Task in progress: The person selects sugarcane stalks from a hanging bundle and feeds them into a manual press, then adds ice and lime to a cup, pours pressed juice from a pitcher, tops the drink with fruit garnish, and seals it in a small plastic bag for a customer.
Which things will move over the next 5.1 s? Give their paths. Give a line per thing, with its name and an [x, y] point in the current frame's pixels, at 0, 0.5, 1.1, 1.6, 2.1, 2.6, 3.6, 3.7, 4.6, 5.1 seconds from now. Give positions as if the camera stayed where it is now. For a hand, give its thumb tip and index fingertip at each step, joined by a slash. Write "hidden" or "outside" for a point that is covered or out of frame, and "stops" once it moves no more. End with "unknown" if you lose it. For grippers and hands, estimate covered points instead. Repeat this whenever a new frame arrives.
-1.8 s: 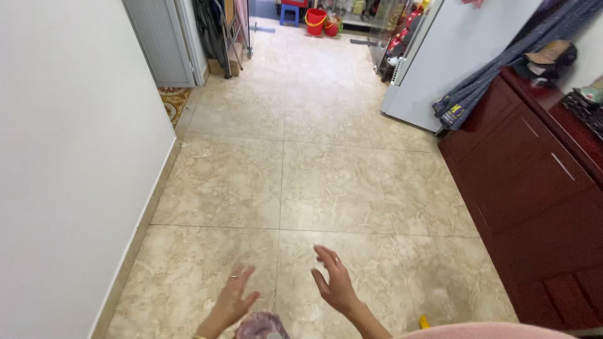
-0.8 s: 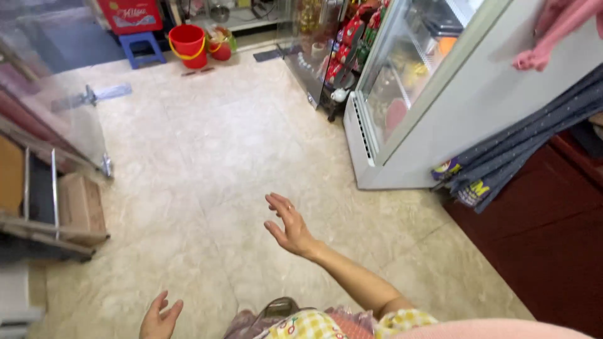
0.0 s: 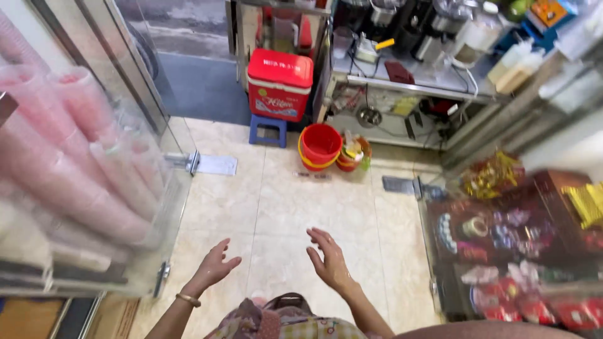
peeled sugarcane stalk: hidden hidden outside outside outside outside [257, 41] [261, 38] [257, 6] outside
left hand: [241, 260]/[229, 239] [250, 66]/[240, 56] outside [242, 15]/[250, 23] outside [182, 23]/[183, 22] [248, 81]/[256, 89] [252, 70]/[261, 79] [247, 16]/[254, 25] [256, 10]/[266, 20]
right hand: [310, 250]/[308, 231] [289, 115]/[288, 106] [281, 80]/[281, 75] [278, 86]/[277, 81] [276, 72]/[274, 69] [275, 89]/[271, 86] [262, 57]/[266, 51] [271, 59]/[273, 51] outside unknown

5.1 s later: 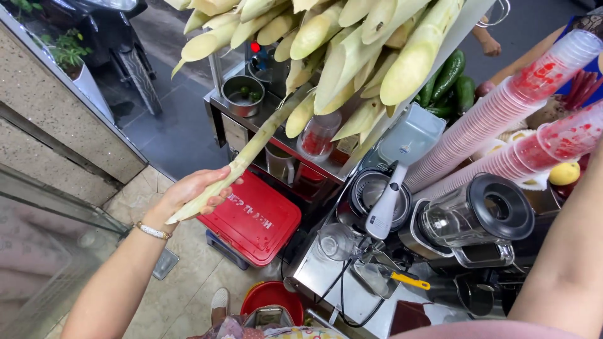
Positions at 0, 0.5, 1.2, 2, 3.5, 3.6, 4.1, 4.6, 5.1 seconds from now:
peeled sugarcane stalk: [243, 160] [233, 160] [272, 108] stops
clear plastic cup with red print: hidden hidden [272, 246] [175, 212] [196, 208] [197, 208] [201, 218] [222, 229] [243, 228]
red cooler lid: [249, 215] [249, 215] [249, 215] [265, 208] [276, 149] stops
white plastic ice scoop: hidden hidden hidden hidden hidden [279, 212] [264, 229] [265, 236] [272, 236]
left hand: [226, 168]/[239, 182] [222, 164]/[233, 177] [214, 222]/[218, 203] [184, 220]/[193, 200] [205, 233]/[217, 213] [204, 233]/[217, 212] [194, 239]/[215, 213] [211, 245]/[232, 221] [228, 242]/[250, 216]

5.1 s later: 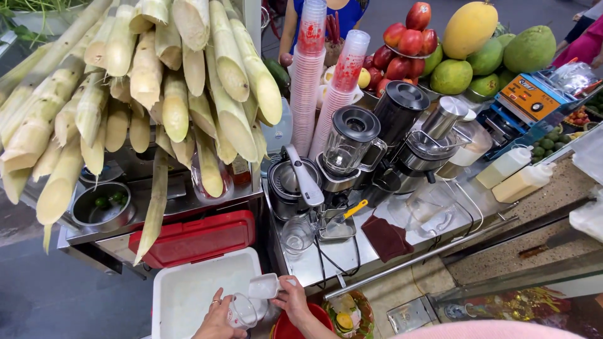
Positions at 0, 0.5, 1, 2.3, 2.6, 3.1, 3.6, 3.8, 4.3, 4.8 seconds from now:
clear plastic cup with red print: [240, 312] [233, 289] [227, 281] [212, 335] [195, 334] [201, 293] outside outside outside [198, 289]
white plastic ice scoop: [267, 286] [268, 272] [262, 269] [243, 291] [230, 290] [246, 265] [256, 288] [240, 290] [234, 295] [244, 262]
left hand: [242, 337]/[231, 298] [237, 308]/[222, 275] [236, 303]/[218, 270] outside/[207, 319] [213, 335]/[190, 315] [220, 300]/[193, 279] outside outside outside/[158, 331] [217, 299]/[186, 280]
right hand: [283, 279]/[281, 278] [284, 262]/[281, 263] [277, 259]/[276, 258] [239, 280]/[238, 281] [234, 273]/[231, 276] [241, 262]/[239, 257] [242, 287]/[245, 287] [228, 289]/[228, 291] [235, 272]/[232, 275] [241, 258]/[239, 253]

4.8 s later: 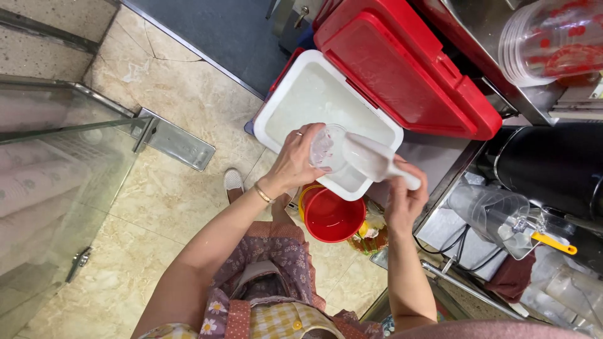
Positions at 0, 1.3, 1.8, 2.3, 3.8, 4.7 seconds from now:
clear plastic cup with red print: [325, 149] [270, 155] [324, 132] [272, 182] [470, 242] [470, 242]
red cooler lid: [405, 68] [405, 68] [405, 68] [403, 98] [323, 129] [323, 129]
white plastic ice scoop: [374, 160] [339, 138] [383, 152] [364, 142] hidden hidden
yellow-handled knife: [548, 241] [548, 241] [548, 241] [548, 241] [511, 218] [458, 304]
left hand: [327, 171]/[321, 124] [278, 176]/[258, 131] [330, 166]/[327, 113] [284, 219]/[283, 171] [463, 262]/[471, 221] outside
right hand: [393, 172]/[394, 162] [366, 135]/[356, 130] [414, 171]/[417, 158] [393, 128]/[442, 106] [517, 201]/[510, 203] [398, 282]/[402, 250]

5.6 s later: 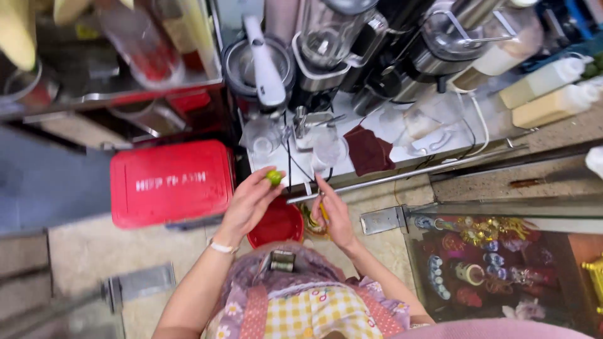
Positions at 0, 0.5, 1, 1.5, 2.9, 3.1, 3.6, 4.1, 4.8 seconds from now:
yellow-handled knife: [320, 202] [335, 201] [344, 198] [352, 192] [356, 89] stops
small green lime: [274, 177] [332, 192] [338, 196] [356, 204] hidden [308, 159] [331, 153] [356, 137] hidden
small metal strainer: hidden hidden hidden hidden [330, 202] [350, 127] [353, 118] stops
left hand: [263, 181]/[272, 168] [327, 198]/[328, 188] [339, 200]/[336, 191] [348, 206]/[346, 200] [292, 195]/[299, 199] [305, 148]/[311, 146] [314, 146]/[323, 136] [306, 159]/[301, 149] [282, 169]/[287, 160]
right hand: [325, 198]/[317, 176] [351, 218]/[345, 193] [353, 207]/[347, 195] [364, 201]/[355, 193] [386, 112]/[384, 101] [387, 130]/[384, 119] [333, 161]/[335, 146] [360, 144]/[352, 129] [344, 123]/[340, 115]

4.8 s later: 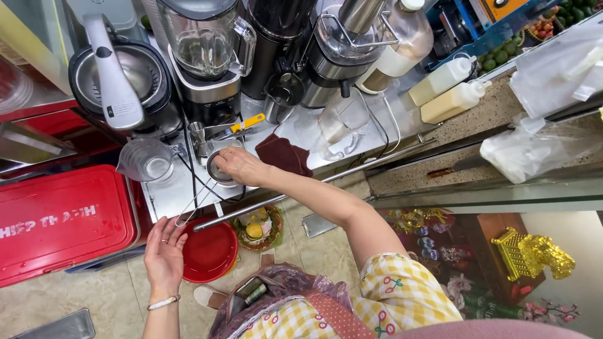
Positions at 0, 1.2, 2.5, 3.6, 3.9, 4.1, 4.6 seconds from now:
small metal strainer: [220, 167] [220, 167] [222, 179] [204, 253] [195, 254] [215, 252] [165, 227]
left hand: [154, 232]/[164, 219] [163, 236]/[172, 227] [207, 221]/[218, 220] outside outside outside outside
right hand: [227, 170]/[220, 163] [229, 173]/[238, 169] [235, 178]/[235, 172] [213, 251]/[215, 247] [213, 244]/[212, 245] [230, 238]/[228, 241] [171, 222]/[177, 215]

